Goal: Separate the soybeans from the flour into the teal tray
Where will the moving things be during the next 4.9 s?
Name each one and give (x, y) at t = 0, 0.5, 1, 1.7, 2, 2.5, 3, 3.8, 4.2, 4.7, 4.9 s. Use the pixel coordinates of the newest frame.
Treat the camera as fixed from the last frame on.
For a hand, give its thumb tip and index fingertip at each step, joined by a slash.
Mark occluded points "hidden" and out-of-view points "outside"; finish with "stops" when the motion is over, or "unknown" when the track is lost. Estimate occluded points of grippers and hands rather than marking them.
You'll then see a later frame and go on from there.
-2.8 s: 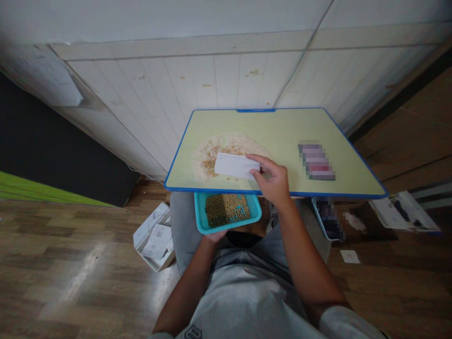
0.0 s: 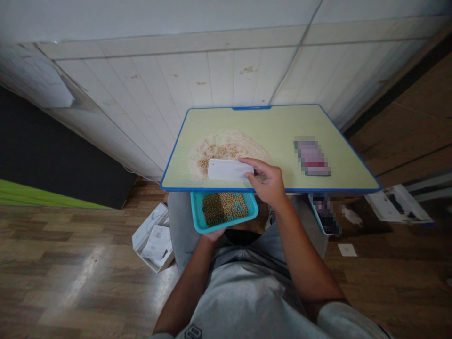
white rectangular card: (230, 170) (234, 166) (230, 170) (229, 171) (229, 172) (228, 174) (228, 176) (227, 177) (225, 172) (220, 177) (220, 177)
right hand: (247, 174)/(237, 161) (249, 171)/(241, 156) (246, 174)/(237, 161) (245, 175)/(236, 162) (245, 176)/(235, 163) (244, 177)/(234, 164) (244, 178)/(234, 166) (243, 180)/(233, 167) (241, 175)/(230, 163) (236, 178)/(224, 167) (236, 178)/(224, 168)

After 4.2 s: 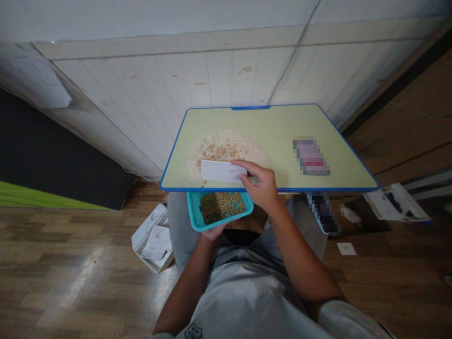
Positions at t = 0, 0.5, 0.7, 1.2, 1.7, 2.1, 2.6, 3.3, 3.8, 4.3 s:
white rectangular card: (224, 171) (219, 177) (219, 177) (219, 179) (217, 179) (214, 178) (215, 171) (210, 179) (210, 176) (212, 172)
right hand: (240, 175)/(229, 163) (235, 178)/(224, 167) (235, 178)/(223, 168) (236, 180)/(224, 170) (234, 180)/(222, 169) (231, 178)/(218, 168) (231, 174)/(218, 161) (228, 179)/(213, 168) (228, 176)/(214, 166) (230, 174)/(215, 162)

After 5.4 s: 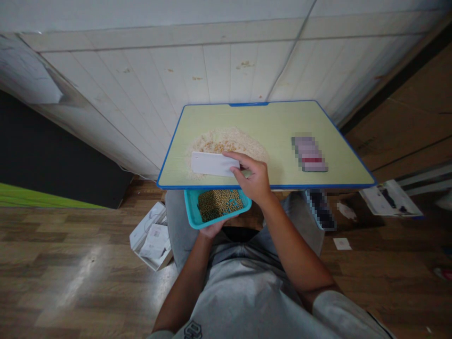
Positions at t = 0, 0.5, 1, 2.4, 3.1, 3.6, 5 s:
white rectangular card: (215, 164) (222, 156) (232, 150) (233, 151) (230, 152) stops
right hand: (233, 169)/(221, 155) (239, 164)/(229, 147) (246, 160)/(240, 140) (246, 160)/(238, 141) (244, 162)/(236, 143) stops

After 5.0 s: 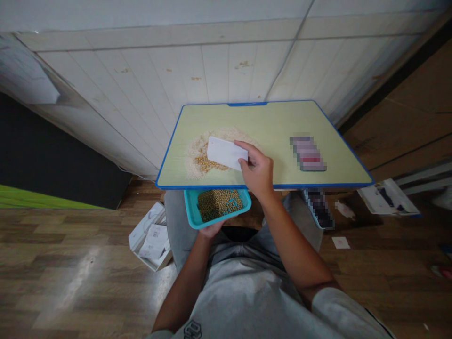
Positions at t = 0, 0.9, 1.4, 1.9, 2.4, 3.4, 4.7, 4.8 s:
white rectangular card: (227, 153) (226, 154) (227, 156) (228, 157) (230, 157) (229, 159) (221, 168) (218, 169)
right hand: (242, 162)/(233, 142) (241, 163)/(232, 144) (243, 164)/(233, 145) (243, 165)/(234, 146) (244, 165)/(235, 147) (244, 166)/(235, 149) (238, 172)/(226, 158) (236, 173)/(223, 159)

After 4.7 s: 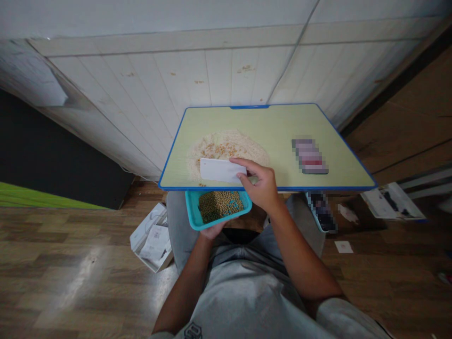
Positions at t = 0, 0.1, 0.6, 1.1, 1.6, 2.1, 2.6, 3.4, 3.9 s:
white rectangular card: (223, 170) (221, 171) (211, 175) (202, 176) (203, 179) (212, 175) (221, 167) (226, 160) (226, 160)
teal plastic tray: (218, 206) (218, 206) (214, 205) (209, 204) (209, 205) (210, 204) (213, 205) stops
left hand: (206, 201)/(217, 190) (205, 201)/(218, 190) (202, 201)/(213, 191) (199, 202)/(206, 191) (198, 201)/(207, 191) (200, 202)/(208, 192) (201, 202)/(210, 192) stops
right hand: (240, 174)/(228, 160) (237, 175)/(226, 162) (228, 176)/(213, 165) (220, 177)/(203, 167) (221, 179)/(205, 169) (229, 178)/(215, 165) (237, 172)/(226, 157) (242, 167)/(233, 151) (242, 167)/(233, 151)

